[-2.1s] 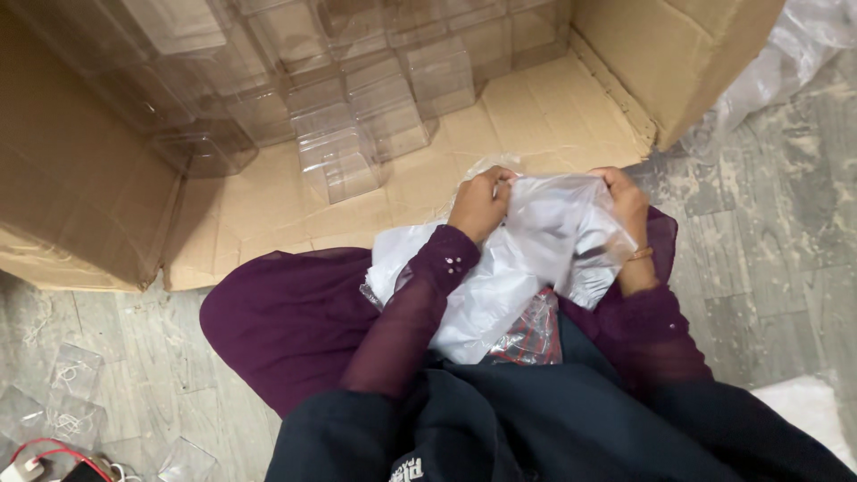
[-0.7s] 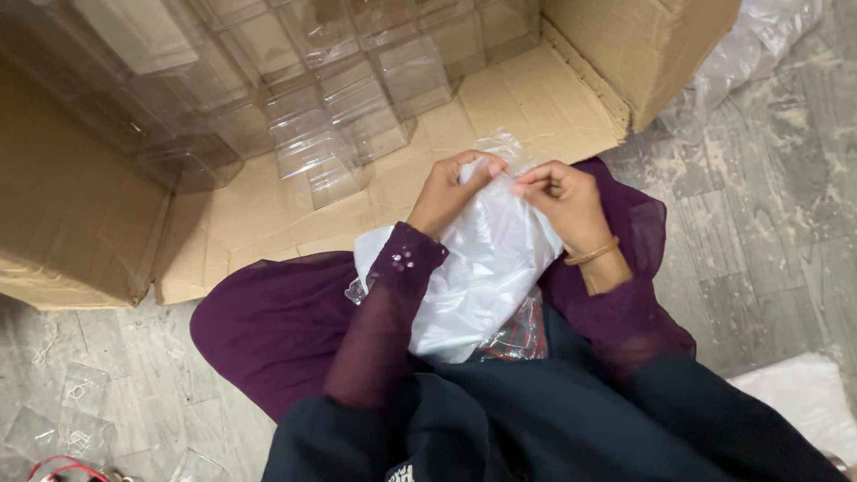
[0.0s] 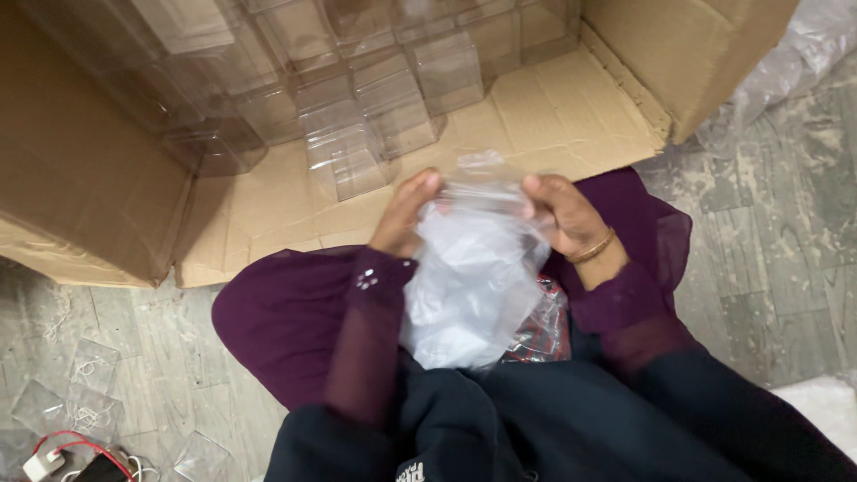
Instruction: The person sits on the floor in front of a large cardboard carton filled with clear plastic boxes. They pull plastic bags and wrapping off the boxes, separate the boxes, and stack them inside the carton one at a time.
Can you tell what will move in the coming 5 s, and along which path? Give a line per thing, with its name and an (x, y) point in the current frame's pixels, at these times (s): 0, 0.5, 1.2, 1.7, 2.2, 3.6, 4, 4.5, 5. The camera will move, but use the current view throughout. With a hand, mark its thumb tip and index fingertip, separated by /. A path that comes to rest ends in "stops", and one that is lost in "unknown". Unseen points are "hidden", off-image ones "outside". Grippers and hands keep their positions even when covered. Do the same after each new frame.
bunch of white plastic bags: (466, 295) (406, 265) (495, 288) (507, 292) (510, 272) (438, 252) (432, 232) (498, 287) (516, 281)
thin plastic bag: (482, 228) (391, 211) (563, 245) (563, 281) (755, 152) (794, 155) stops
clear plastic box: (343, 150) (350, 153) (546, 231) (567, 299) (758, 158) (800, 157) stops
thin plastic bag: hidden hidden hidden hidden hidden (464, 162) (428, 162) (548, 241) (602, 263)
clear plastic box: (395, 107) (395, 107) (395, 107) (395, 107) (395, 107) (395, 107) (403, 114) (548, 225) (612, 292)
left hand: (434, 181)/(441, 196) (325, 181)/(323, 171) (499, 181)/(508, 170) (583, 157)/(584, 155) (532, 180)/(540, 170) (424, 153)/(412, 160) (379, 140)/(376, 119) (506, 188)/(511, 180) (561, 170)/(553, 156)
right hand: (528, 174)/(525, 200) (394, 147)/(362, 126) (582, 183)/(576, 177) (599, 225)/(559, 231) (784, 174)/(764, 165) (503, 116)/(495, 117) (456, 111)/(424, 90) (583, 189)/(582, 180) (639, 219)/(613, 230)

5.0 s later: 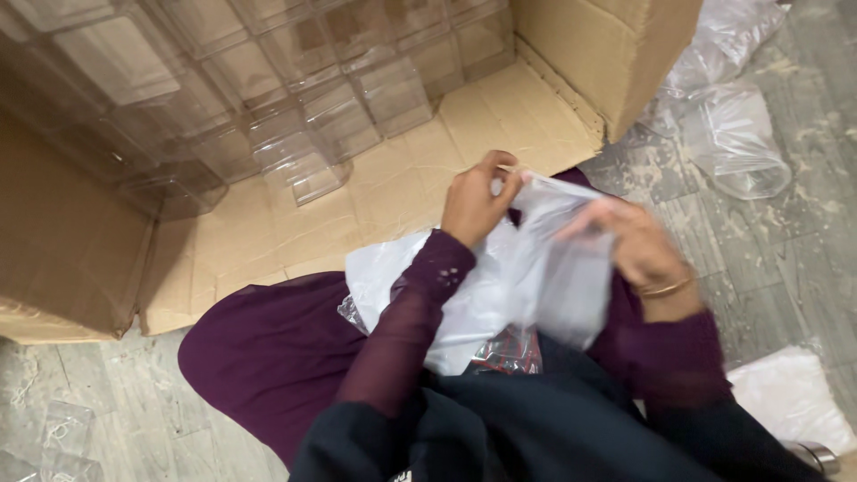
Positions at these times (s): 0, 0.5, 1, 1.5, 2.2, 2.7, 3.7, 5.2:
bunch of white plastic bags: (489, 288) (460, 268) (456, 275) (448, 290) (362, 259) (450, 294) (423, 283) (334, 270)
thin plastic bag: (565, 261) (738, 51) (775, 82) (775, 82) (775, 82) (775, 82) (775, 82) hidden
clear plastic box: (576, 288) (734, 51) (786, 85) hidden hidden hidden hidden hidden
thin plastic bag: hidden hidden (471, 194) (455, 216) (361, 201) (511, 217) (734, 206) hidden
clear plastic box: (315, 177) (315, 177) (315, 177) (315, 177) (312, 172) (489, 214) (734, 215) hidden
left hand: (518, 175)/(509, 162) (436, 165)/(454, 171) (456, 181)/(464, 176) (436, 188)/(445, 198) (285, 184)/(282, 178) (441, 196)/(447, 193) (396, 170)/(400, 166) (264, 182)/(248, 171)
right hand: (597, 214)/(576, 227) (757, 96)/(747, 94) (480, 189)/(479, 179) (464, 178)/(457, 179) (345, 147)/(320, 133) (518, 168)/(516, 159) (784, 229)/(773, 215) (464, 173)/(463, 147)

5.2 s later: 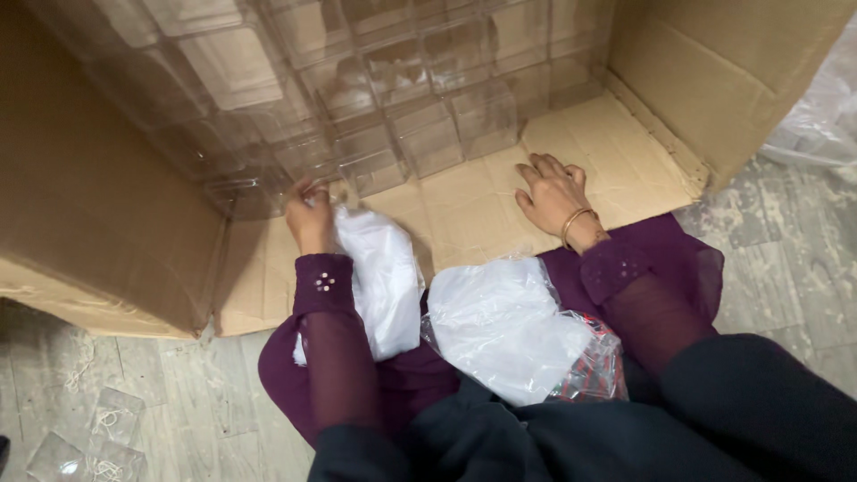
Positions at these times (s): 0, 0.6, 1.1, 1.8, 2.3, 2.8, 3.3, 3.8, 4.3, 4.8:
bunch of white plastic bags: (379, 278) (354, 250) (382, 238) (406, 264) (390, 272) (427, 266) (365, 259) (366, 263) (232, 182) (240, 121)
clear plastic box: hidden hidden hidden (552, 93) (536, 173) (502, 166) (510, 191) stops
clear plastic box: hidden hidden hidden (373, 175) (373, 187) (442, 183) (450, 213) stops
left hand: (321, 186)/(306, 174) (279, 158)/(299, 159) (306, 158)/(325, 154) (392, 197)/(357, 180) (374, 213)/(337, 190) (446, 211)/(417, 188) (412, 232)/(407, 235) (416, 232)/(407, 231) (165, 91)/(65, 92) outside
right hand: (520, 195)/(521, 168) (502, 98)/(504, 61) unknown

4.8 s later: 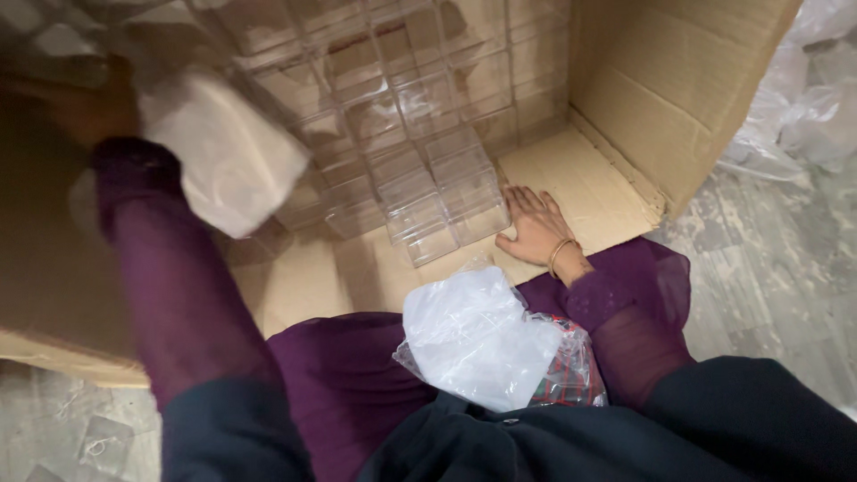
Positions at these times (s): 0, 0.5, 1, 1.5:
bunch of white plastic bags: (228, 154) (236, 182) (321, 208) (423, 303)
clear plastic box: (80, 54) (188, 65) (298, 137) (395, 184)
left hand: (101, 47)/outside (224, 98)/(102, 18) (327, 163)/(256, 97) (448, 246)/(383, 216)
right hand: (499, 238)/(509, 186) (501, 235)/(509, 188) (499, 229)/(506, 182) (509, 209)/(513, 161)

